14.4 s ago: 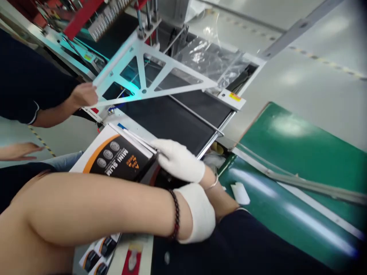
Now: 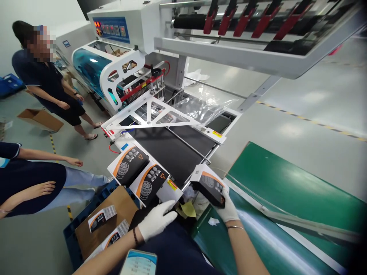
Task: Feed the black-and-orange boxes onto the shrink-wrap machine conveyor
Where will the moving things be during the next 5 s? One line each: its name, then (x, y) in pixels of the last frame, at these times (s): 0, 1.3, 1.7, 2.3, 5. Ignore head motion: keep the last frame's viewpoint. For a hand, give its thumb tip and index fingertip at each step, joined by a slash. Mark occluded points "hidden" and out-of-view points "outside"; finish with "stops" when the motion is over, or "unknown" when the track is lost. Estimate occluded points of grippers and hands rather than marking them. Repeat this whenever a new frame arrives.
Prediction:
black-and-orange box: (209, 186) (209, 178) (209, 178) (218, 176) (180, 125)
black-and-orange box: (149, 183) (149, 183) (149, 183) (149, 183) (219, 161)
left hand: (177, 215)/(176, 203) (153, 197)/(153, 180) (153, 198)/(153, 180) (152, 197)/(152, 181) (156, 199)/(151, 183)
right hand: (219, 187)/(213, 184) (219, 184)/(212, 180) (218, 183)/(212, 178) (227, 182)/(220, 177) (235, 163)/(226, 161)

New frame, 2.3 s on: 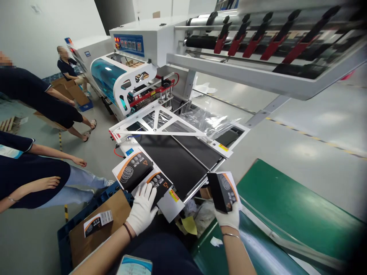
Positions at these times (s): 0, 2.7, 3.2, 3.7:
black-and-orange box: (223, 192) (186, 135) (186, 135) hidden
black-and-orange box: (155, 186) (225, 176) (210, 162) (197, 147)
left hand: (153, 206)/(155, 188) (157, 208)/(153, 190) (150, 210)/(150, 196) (151, 202)/(153, 200)
right hand: (232, 199)/(225, 193) (242, 180)/(232, 177) unknown

